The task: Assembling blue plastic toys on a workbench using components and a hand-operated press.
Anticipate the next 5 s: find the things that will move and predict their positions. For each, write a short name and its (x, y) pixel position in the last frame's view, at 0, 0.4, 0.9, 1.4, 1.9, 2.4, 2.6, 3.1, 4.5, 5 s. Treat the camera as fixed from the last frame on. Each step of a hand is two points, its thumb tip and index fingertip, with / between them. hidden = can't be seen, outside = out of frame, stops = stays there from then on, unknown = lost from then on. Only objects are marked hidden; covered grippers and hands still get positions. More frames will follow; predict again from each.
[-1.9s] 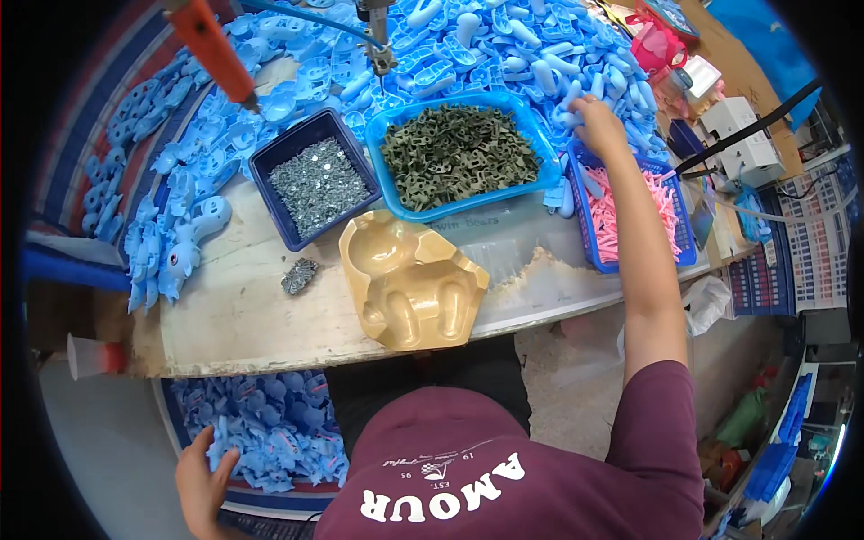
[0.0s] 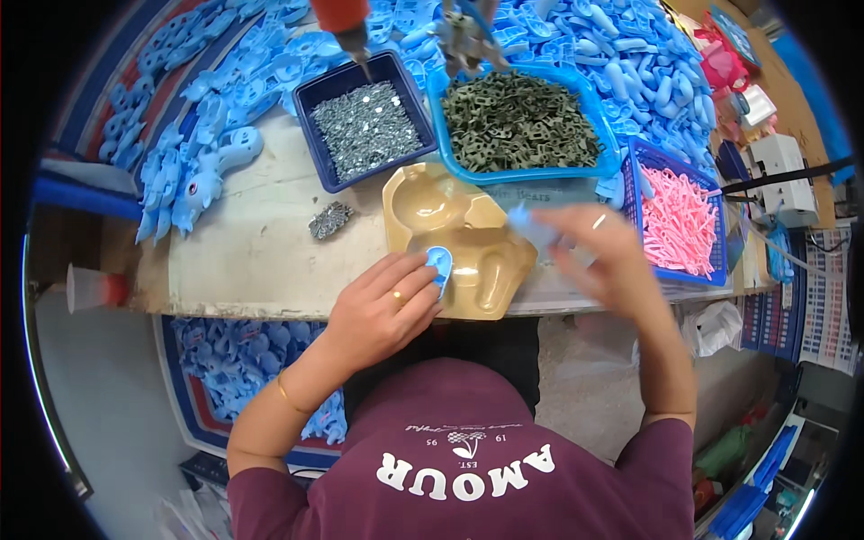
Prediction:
blue toy body shell: (220, 162) (220, 162) (220, 162) (232, 207) (466, 255) (455, 242) (463, 241) (462, 242) (463, 238) (457, 243)
blue toy leg: (437, 267) (434, 269) (441, 294) stops
blue toy leg: (531, 225) (489, 277) (493, 281) (489, 297) stops
dark green plastic clip: hidden hidden hidden hidden hidden hidden hidden hidden (567, 118) (475, 216)
left hand: (432, 306)/(432, 288) (447, 312)/(444, 290) (209, 201)/(193, 174) (179, 200)/(182, 193) (405, 267)/(383, 199) (440, 287)/(435, 220) (470, 292)/(479, 228) (477, 292)/(485, 229) (482, 272)/(486, 217) (485, 230)/(480, 209)
right hand: (558, 253)/(539, 217) (503, 311)/(491, 282) (512, 286)/(509, 266) (493, 281)/(483, 251) (502, 313)/(488, 246) (519, 287)/(512, 220) (513, 287)/(506, 230) (510, 287)/(506, 236) (566, 106)/(560, 117) (578, 201)/(574, 202)

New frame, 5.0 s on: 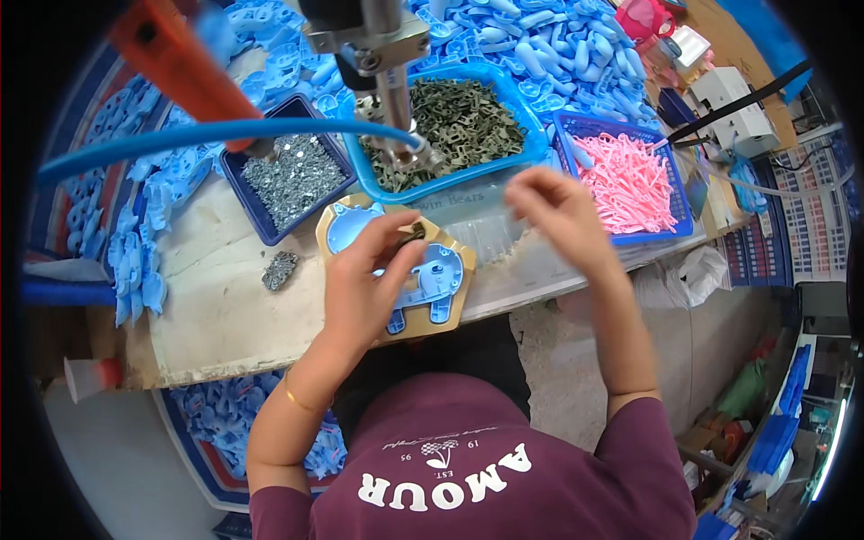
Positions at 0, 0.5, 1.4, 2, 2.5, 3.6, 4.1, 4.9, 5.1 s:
orange electric screwdriver: (182, 70) (182, 70) (182, 70) (182, 70) (182, 70) (182, 70) (182, 70) (182, 70) (217, 106)
dark green plastic clip: (413, 232) (404, 248) (418, 254) (411, 262) (414, 284) (377, 279) stops
pink plastic lever: hidden (631, 153) (463, 242) (432, 255) (433, 280) (395, 282) (407, 278) (385, 285) (385, 285)
left hand: (420, 246)/(411, 227) (404, 262)/(399, 249) (402, 245)/(408, 248) (401, 246)/(408, 259) (408, 267)/(409, 283) (343, 276)/(345, 260) (386, 323)/(390, 294) (280, 229)/(272, 211) (301, 189)/(290, 175)
right hand: (510, 192)/(508, 194) (633, 167)/(623, 152) (475, 238)/(487, 224) (458, 246)/(466, 241) (441, 286)/(418, 256) (400, 285)/(405, 275) (437, 280)/(436, 270) (179, 170)/(181, 68) (152, 170)/(159, 88)

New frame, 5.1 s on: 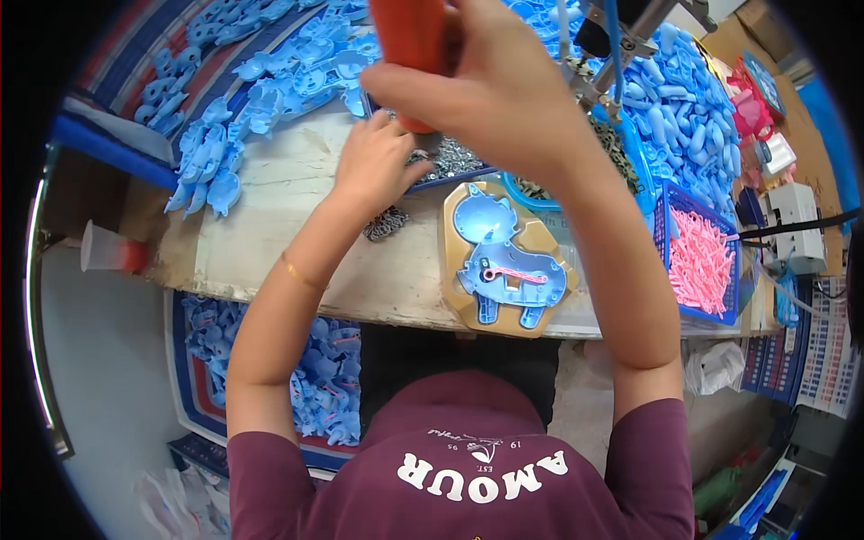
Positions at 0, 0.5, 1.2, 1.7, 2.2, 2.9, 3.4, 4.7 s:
orange electric screwdriver: (409, 40) (523, 55) (569, 92) (616, 130) (663, 166) (635, 172) (629, 174) hidden
black pneumatic screwdriver: (614, 40) (614, 40) (614, 40) (614, 40) (614, 40) (614, 40) (614, 40) (624, 150)
left hand: (422, 156)/(416, 139) (430, 151)/(427, 143) (505, 240)/(485, 226) (524, 282)/(518, 242) (540, 291)/(535, 274) (517, 298)/(517, 269) (518, 296)/(516, 272) (487, 310)/(508, 280)
right hand: (365, 57)/outside (460, 95)/(465, 56) (486, 149)/(487, 99) (521, 216)/(524, 156) (559, 239)/(565, 178) (557, 229)/(557, 191) (556, 223)/(570, 187) (591, 121)/(589, 18)

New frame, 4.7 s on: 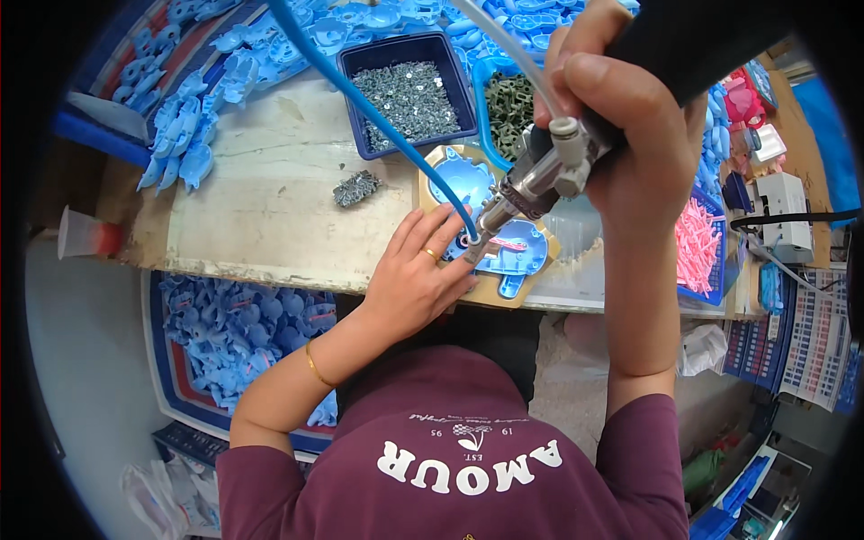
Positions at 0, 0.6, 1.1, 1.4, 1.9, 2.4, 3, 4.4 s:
black pneumatic screwdriver: (614, 101) (677, 51) outside stops
blue toy body shell: (491, 232) (496, 232) (234, 329) hidden hidden hidden hidden hidden
pink plastic lever: (502, 244) (502, 244) (236, 334) hidden hidden hidden hidden hidden
blue toy leg: hidden hidden hidden (606, 70) (550, 241) (496, 238) (451, 244) (459, 263)
left hand: (466, 280)/(488, 248) (465, 275)/(468, 263) (205, 347)/(205, 352) (196, 362)/(188, 355) (514, 271)/(527, 237) (466, 268)/(477, 242) (425, 275)/(435, 249) (429, 295)/(441, 274)

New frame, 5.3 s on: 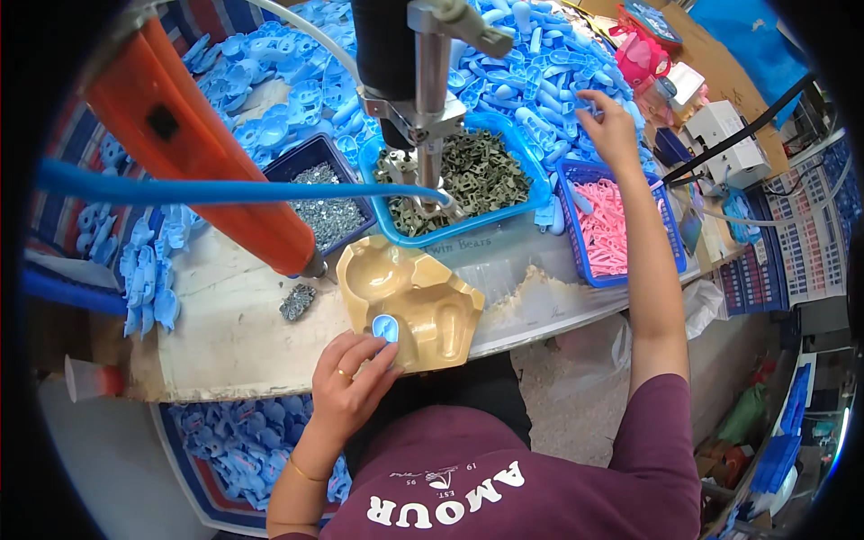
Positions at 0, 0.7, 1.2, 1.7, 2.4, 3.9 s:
blue toy leg: (386, 332) (394, 331) (400, 350) stops
blue toy leg: (589, 108) (450, 327) (456, 324) (446, 347) stops
blue toy body shell: hidden hidden (141, 291) (285, 362) (411, 300) (412, 296)
left hand: (390, 370)/(392, 350) (420, 369)/(411, 340) (142, 289)/(130, 281) (279, 414)/(277, 396) (413, 360)/(400, 298) (430, 338)/(426, 288)
right hand: (577, 112)/(578, 94) (452, 322)/(439, 298) (461, 301)/(451, 288) (402, 373)/(358, 331) (467, 342)/(437, 276) (475, 281)/(464, 257)

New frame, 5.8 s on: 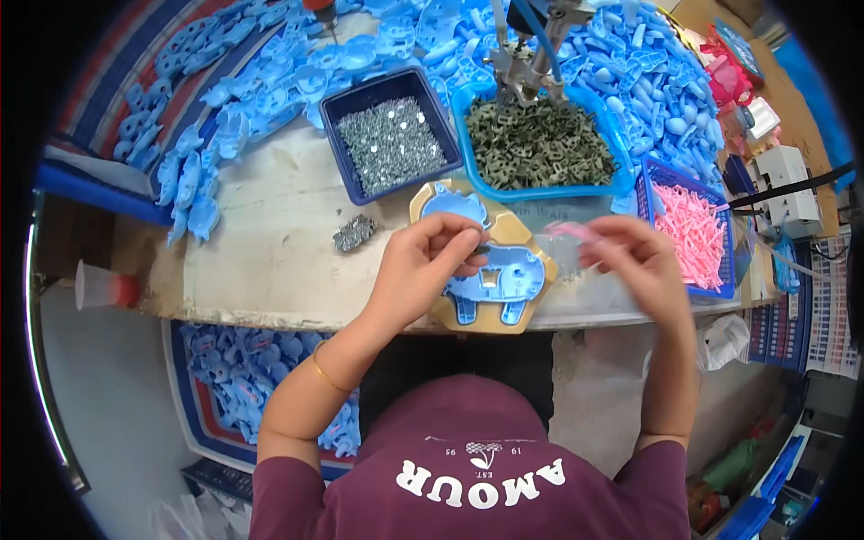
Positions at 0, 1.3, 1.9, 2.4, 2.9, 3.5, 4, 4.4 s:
orange electric screwdriver: (320, 9) (320, 9) (320, 9) (320, 9) (320, 9) outside outside (546, 61)
dark green plastic clip: (481, 246) (462, 269) stops
pink plastic lever: (578, 234) (490, 277) (477, 277) (494, 272) (480, 268) (490, 271) stops
left hand: (470, 233)/(479, 233) (434, 239)/(438, 221) (443, 304)/(463, 281) (446, 304)/(464, 281) (445, 300)/(466, 279) (400, 175)/(386, 166) (430, 201)/(422, 195) (475, 243)/(464, 232)
right hand: (594, 245)/(585, 221) (484, 281)/(490, 271) (474, 277)/(478, 270) (508, 283)/(510, 270) (495, 263)/(490, 245) outside (402, 86)/(398, 22) (420, 150)/(427, 84)

